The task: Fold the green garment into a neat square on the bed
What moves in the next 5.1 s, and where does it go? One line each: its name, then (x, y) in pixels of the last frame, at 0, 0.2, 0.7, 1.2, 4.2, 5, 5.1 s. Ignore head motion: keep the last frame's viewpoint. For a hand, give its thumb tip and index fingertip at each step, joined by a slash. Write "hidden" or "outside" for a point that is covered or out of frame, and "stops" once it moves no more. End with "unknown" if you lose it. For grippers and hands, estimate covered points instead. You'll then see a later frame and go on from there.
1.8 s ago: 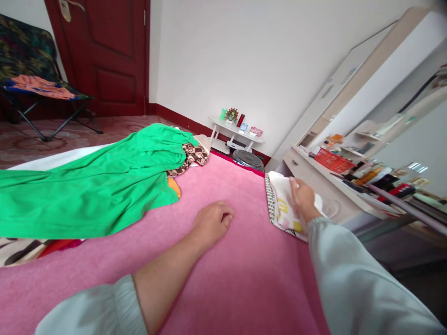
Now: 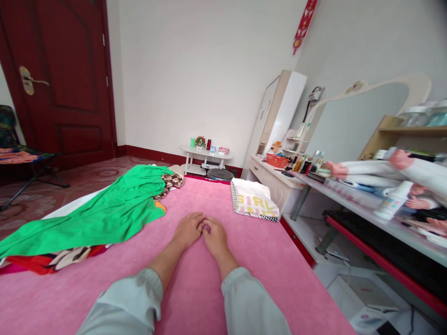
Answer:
green T-shirt: (112, 210) (112, 210) (112, 210) (112, 210) (184, 286) (208, 275) (209, 275)
left hand: (202, 224)/(206, 217) (202, 224)/(207, 217) (200, 226)/(206, 219) (155, 201)/(152, 190) (189, 197)/(189, 199) (197, 238)/(201, 217) (186, 230)/(194, 221)

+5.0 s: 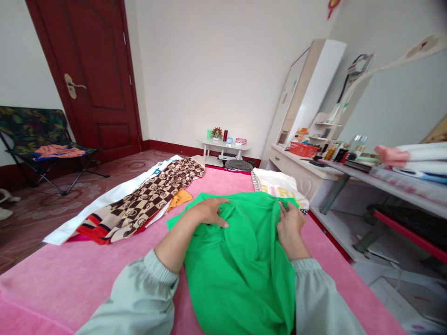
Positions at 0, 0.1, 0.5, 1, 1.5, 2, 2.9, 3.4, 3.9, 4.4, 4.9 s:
green T-shirt: (239, 261) (240, 261) (234, 257) (234, 255) (233, 244) (226, 242) (232, 242) (231, 244) (212, 260) (221, 237) (215, 235)
left hand: (224, 224)/(227, 205) (213, 217)/(220, 209) (185, 183)/(191, 182) (201, 201)/(200, 197) (209, 184)/(204, 174) (209, 204)/(210, 199) (187, 234)/(193, 231) (191, 244)/(199, 245) (137, 305)/(143, 290) (196, 185)/(194, 179) (199, 188)/(205, 183)
right hand: (286, 202)/(292, 207) (289, 203)/(295, 207) (265, 201)/(268, 201) unknown

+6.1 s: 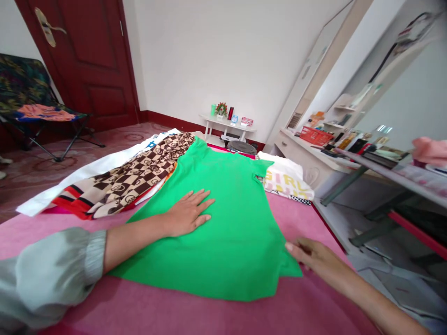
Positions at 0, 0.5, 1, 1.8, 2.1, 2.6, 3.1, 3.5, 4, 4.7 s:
green T-shirt: (218, 221) (220, 225) (222, 209) (218, 196) (217, 197) (217, 199) (218, 201) (218, 202) (215, 200) (221, 199)
left hand: (210, 218)/(215, 202) (208, 235)/(215, 214) (232, 191)/(227, 180) (232, 189)/(224, 179) (232, 190)/(225, 179) (235, 194)/(232, 183) (245, 222)/(253, 212) (227, 182)/(229, 178) (222, 186)/(222, 180) (222, 168)/(219, 160)
right hand: (284, 246)/(288, 256) (300, 272)/(314, 281) (293, 249)/(302, 256) (265, 162)/(263, 160) (271, 164)/(274, 162) (261, 194)/(258, 192) (272, 214)/(268, 209) (256, 200)/(254, 203) (234, 173)/(240, 167) (235, 172)/(241, 168)

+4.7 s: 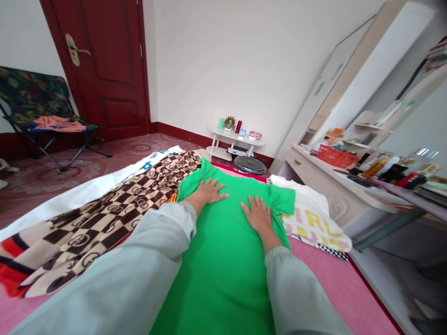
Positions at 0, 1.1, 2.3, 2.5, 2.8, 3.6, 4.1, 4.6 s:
green T-shirt: (223, 237) (220, 243) (219, 263) (216, 265) (214, 264) (215, 265) (219, 290) (218, 291)
left hand: (227, 196)/(224, 185) (232, 215)/(228, 202) (212, 231)/(205, 212) (213, 238)/(216, 222) (216, 240)/(213, 216) unknown
right hand: (242, 203)/(250, 196) (243, 203)/(249, 196) (242, 223)/(250, 211) (232, 232)/(238, 214) (235, 237)/(247, 219) (227, 221)/(235, 208) outside outside

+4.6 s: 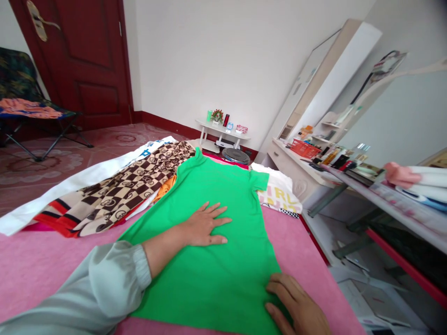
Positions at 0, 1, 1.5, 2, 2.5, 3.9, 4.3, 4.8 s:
green T-shirt: (212, 233) (212, 226) (210, 224) (208, 224) (208, 220) (223, 224) (220, 218) (216, 211)
left hand: (227, 243)/(233, 221) (220, 216)/(217, 201) (211, 204)/(203, 190) (191, 178)/(187, 163) (191, 167)/(192, 160) (220, 256)/(225, 247) (213, 211)/(205, 202) (208, 207)/(205, 203)
right hand: (270, 307)/(267, 296) (230, 203)/(238, 195) (229, 198)/(234, 190) (231, 199)/(234, 192) (231, 199)/(234, 192) (232, 200)/(233, 193) (233, 198)/(235, 193) (212, 175)/(212, 171)

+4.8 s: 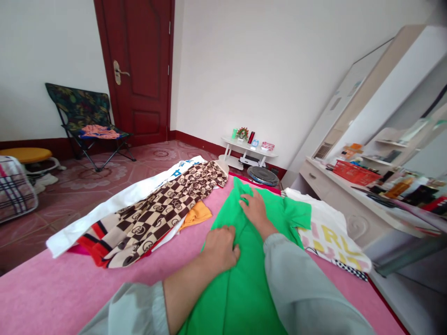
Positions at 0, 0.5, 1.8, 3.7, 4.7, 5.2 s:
green T-shirt: (246, 251) (246, 247) (247, 270) (275, 303) (257, 263) (253, 260)
left hand: (237, 246)/(233, 239) (235, 242)/(233, 239) (236, 244)/(245, 241) outside (257, 253)/(253, 232) (256, 250)/(252, 230)
right hand: (241, 202)/(241, 196) (255, 199)/(265, 195) (249, 223)/(258, 209) outside (257, 220)/(256, 212) (255, 219)/(261, 206)

